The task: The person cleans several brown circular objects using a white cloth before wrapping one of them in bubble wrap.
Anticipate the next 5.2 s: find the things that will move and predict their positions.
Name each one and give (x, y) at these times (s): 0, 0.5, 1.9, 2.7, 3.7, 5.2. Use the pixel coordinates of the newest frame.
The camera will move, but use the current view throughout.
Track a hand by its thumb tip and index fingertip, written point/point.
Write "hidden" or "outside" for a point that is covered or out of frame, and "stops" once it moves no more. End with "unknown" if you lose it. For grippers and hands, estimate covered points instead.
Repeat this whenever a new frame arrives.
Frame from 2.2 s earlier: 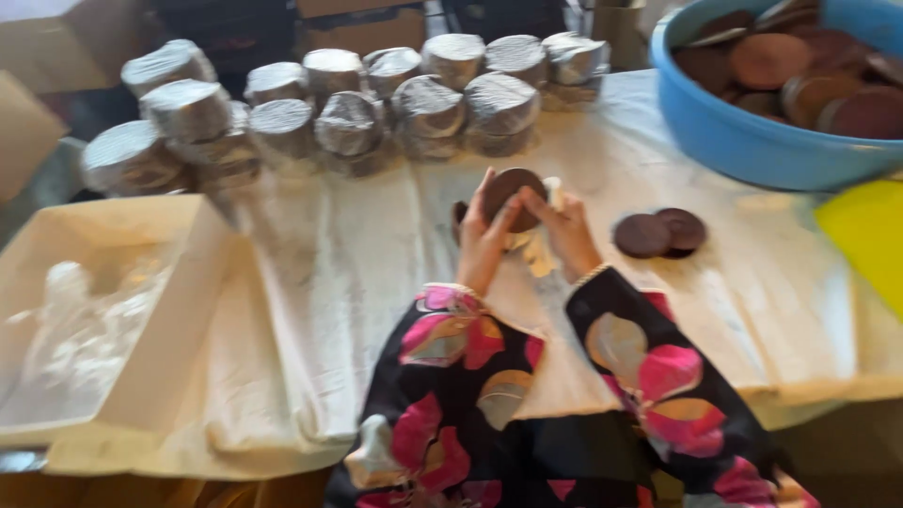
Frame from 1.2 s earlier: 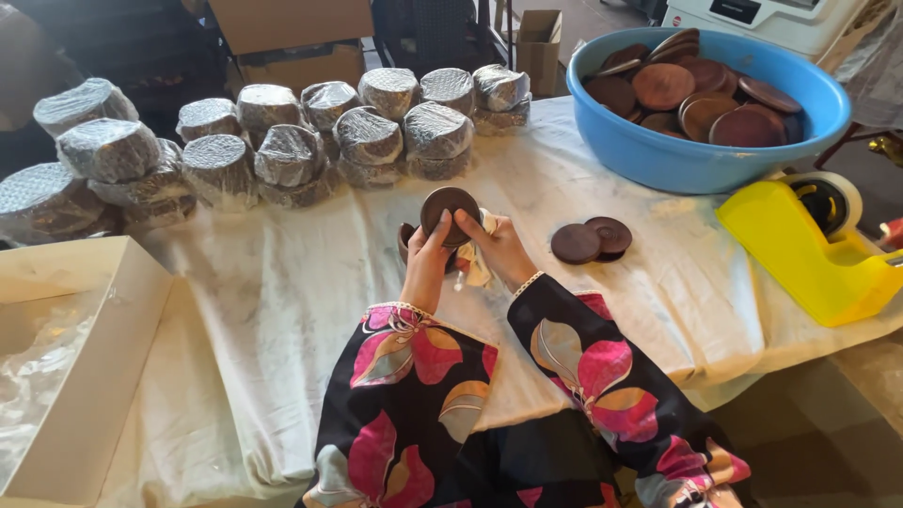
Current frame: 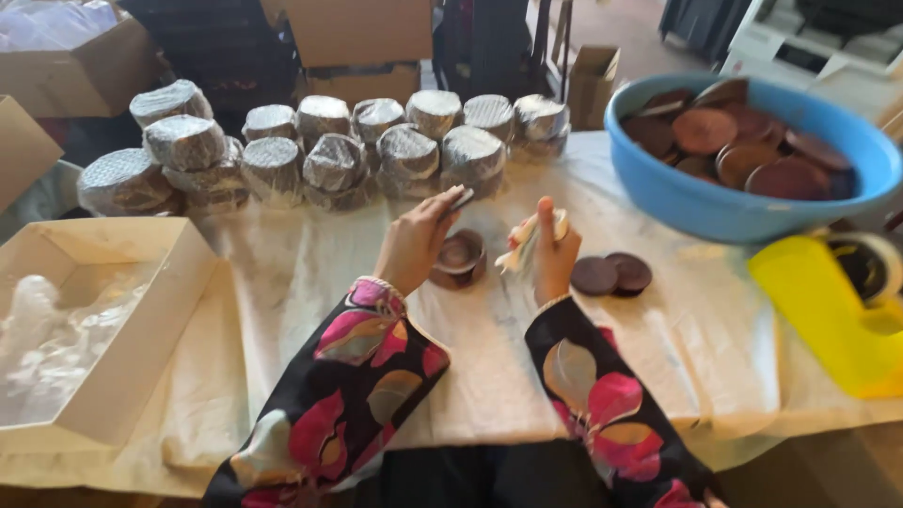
dark brown wooden coaster: (456, 200) (466, 255) stops
dark brown wooden coaster: (593, 275) (593, 275) (613, 270) (472, 217) (490, 235) (484, 233)
white cloth: (526, 243) (535, 239) (513, 240) (534, 245) (515, 251) (504, 234)
left hand: (457, 215)/(459, 188) (465, 292)/(455, 203) (616, 311)/(640, 253) (439, 204)/(473, 179) (512, 246)/(465, 196) (494, 244)/(467, 196)
right hand: (547, 200)/(533, 225) (551, 202)/(537, 220) (558, 205)/(534, 213) (584, 210)/(530, 227) (496, 238)/(488, 231) (498, 242)/(493, 229)

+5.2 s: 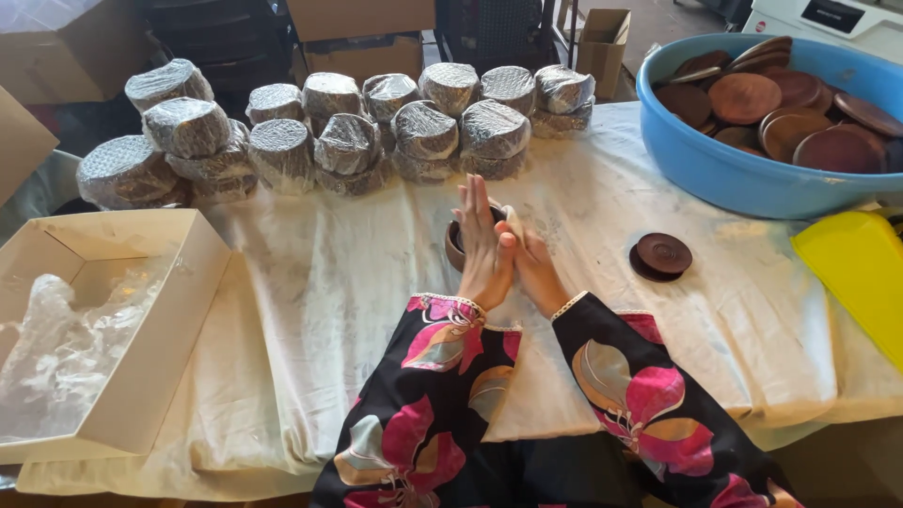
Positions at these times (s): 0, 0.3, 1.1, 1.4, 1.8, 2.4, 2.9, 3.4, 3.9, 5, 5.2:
dark brown wooden coaster: (495, 222) (501, 222) (517, 220) (518, 224) (517, 222) (510, 216) (528, 195) (496, 206) (518, 219) (513, 225) (512, 225)
white cloth: (512, 222) (531, 233) (532, 261) (534, 257) (537, 252) (533, 219) (546, 246) (520, 246) (535, 243) (543, 232) (542, 229)
left hand: (507, 233)/(476, 182) (494, 204)/(476, 170) (542, 241)/(499, 181) (548, 261)/(505, 181) (504, 213)/(505, 202) (545, 263)/(499, 188) (537, 246)/(488, 172) (501, 216)/(483, 175) (486, 206)/(480, 182) (531, 251)/(511, 193) (532, 259)/(508, 191)
right hand: (507, 230)/(501, 216) (517, 216)/(507, 216) (546, 208)/(508, 205) (521, 217)/(506, 207) (522, 213)/(514, 209) (524, 214)/(502, 206) (542, 198)/(533, 215) (547, 201)/(516, 213) (532, 207)/(525, 205) stops

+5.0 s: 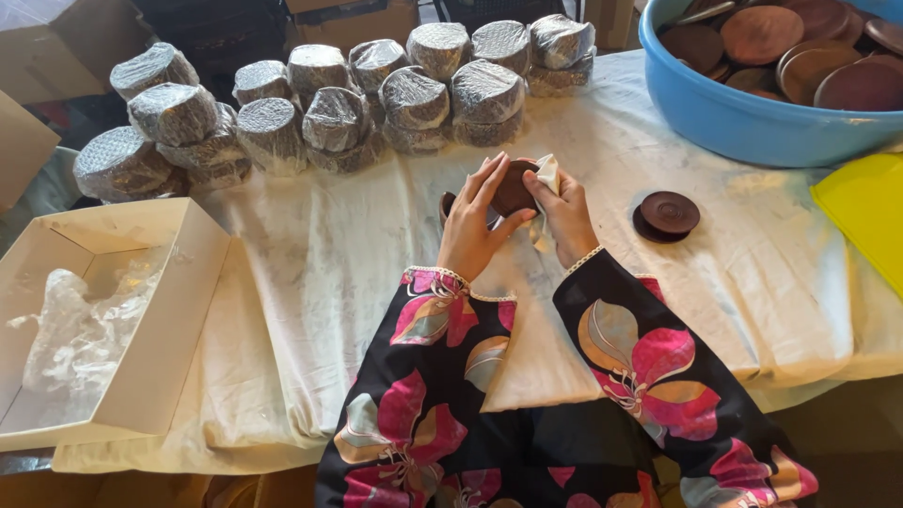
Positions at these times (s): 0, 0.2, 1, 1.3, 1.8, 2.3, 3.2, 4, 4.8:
dark brown wooden coaster: (515, 189) (514, 190) (480, 205) stops
pair of stacked brown coasters: (666, 216) (666, 216) (666, 216) (666, 216) (666, 216) (666, 216) (635, 214) (654, 130) hidden
white cloth: (545, 195) (543, 191) (545, 195) (545, 195) (542, 197) (543, 181) (654, 210) (686, 130) (520, 191)
left hand: (532, 216)/(505, 156) (534, 225)/(502, 154) (450, 166)/(439, 144) (468, 176)/(449, 151) (483, 196)/(458, 166) (446, 171)/(435, 152) (427, 168)/(422, 149) (432, 168)/(428, 144) (449, 198)/(427, 171)
right hand: (529, 172)/(518, 165) (527, 172)/(522, 167) (551, 153)/(541, 169) (551, 153)/(541, 169) (545, 156)/(533, 170) (521, 191)/(541, 184) (643, 248)/(633, 187) (666, 173)/(652, 101) (501, 193)/(523, 197)

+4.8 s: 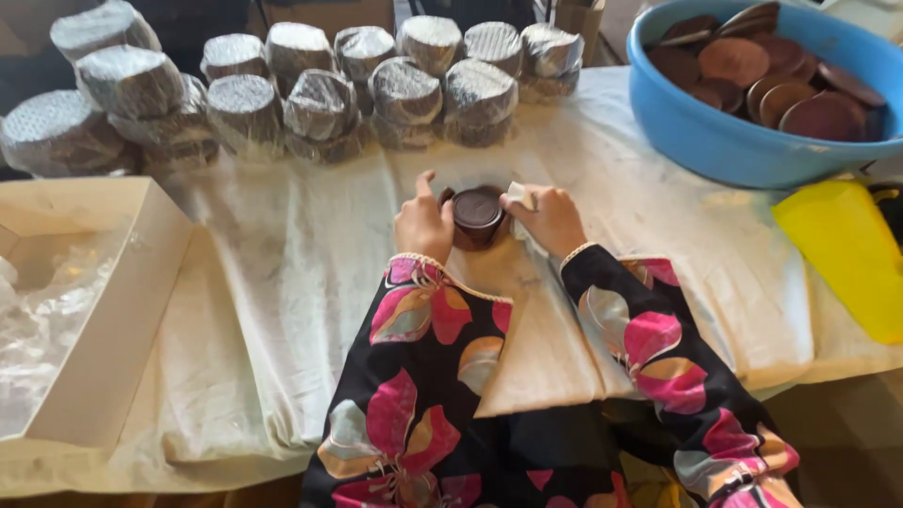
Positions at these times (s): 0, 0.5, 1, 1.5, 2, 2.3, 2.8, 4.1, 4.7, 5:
white cloth: (521, 198) (526, 201) (524, 201) (644, 143) (631, 187) stops
brown wooden coaster holder: (477, 222) (480, 225) (478, 223) (479, 223) (479, 223) (485, 221) (488, 215) (521, 227) stops
left hand: (448, 200)/(426, 171) (452, 204)/(434, 176) (456, 204)/(435, 176) (449, 190)/(431, 169) (449, 190)/(428, 204) (461, 198)/(450, 195) (461, 195)/(453, 189) (470, 261)/(490, 187) (473, 249)/(500, 168) (479, 256)/(506, 171)
right hand: (501, 199)/(520, 204) (508, 202)/(521, 204) (506, 201)/(519, 205) (621, 139)/(657, 127) (522, 186)/(526, 201) (516, 190)/(518, 212) (521, 188)/(521, 208) (515, 184)/(523, 190) (511, 192)/(521, 200) (510, 195)/(521, 201)

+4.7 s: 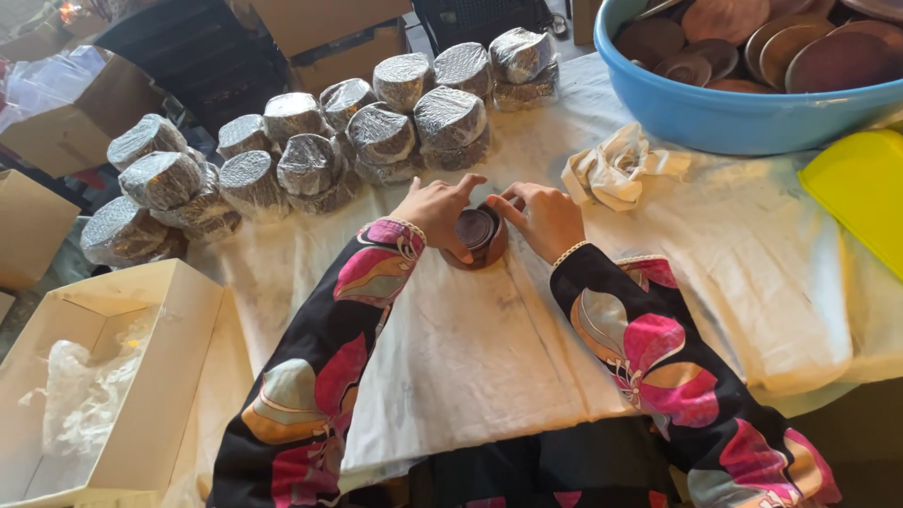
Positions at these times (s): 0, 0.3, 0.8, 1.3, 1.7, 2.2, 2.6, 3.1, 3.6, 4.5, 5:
left hand: (466, 263)/(482, 176) (473, 268)/(490, 177) (469, 274)/(488, 182) (473, 270)/(480, 197) (474, 277)/(477, 196) (473, 261)/(487, 185) (495, 230)/(488, 176) (501, 499)/(524, 485) (562, 334)/(581, 299) (543, 306)/(580, 282) (547, 310)/(579, 288)
right hand: (489, 201)/(508, 204) (489, 204)/(508, 206) (489, 202)/(509, 205) (491, 202)/(510, 207) (490, 205)/(510, 209) (493, 209)/(512, 214) (495, 208)/(510, 203) (510, 198)/(526, 193) (676, 220)/(676, 201) outside outside

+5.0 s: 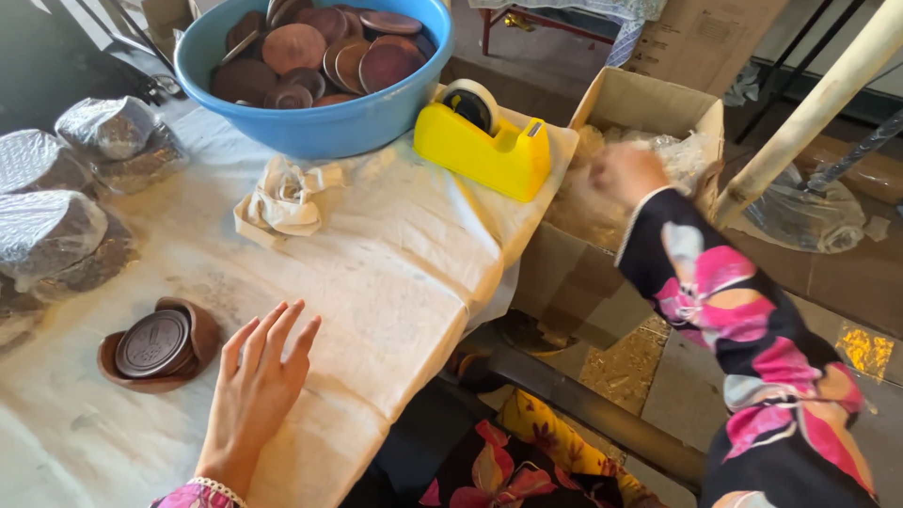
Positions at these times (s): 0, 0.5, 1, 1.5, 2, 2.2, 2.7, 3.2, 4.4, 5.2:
sheet of bubble wrap: (628, 167) (632, 168) (583, 228) (496, 183) (331, 222) (288, 259) (118, 342) (122, 330) (150, 335) (108, 381)
small clear plastic scrap: hidden hidden (607, 273) (592, 276) (635, 171) hidden hidden hidden hidden hidden
left hand: (296, 353)/(310, 316) (295, 349)/(309, 312) (562, 249)/(548, 190) (466, 190)/(444, 162) (292, 248)/(265, 196) (243, 284)/(216, 224) (102, 326)/(96, 305) (97, 339)/(52, 325) (76, 345)/(79, 320) (30, 358)/(18, 355)
right hand: (595, 180)/(598, 174) (649, 122)/(646, 122) (579, 205)/(576, 191) (589, 263)/(579, 222) (654, 170)/(651, 162) (597, 148)/(589, 120) (126, 321)/(97, 284) (125, 292)/(126, 260) (150, 319)/(111, 285) (131, 311)/(72, 296)

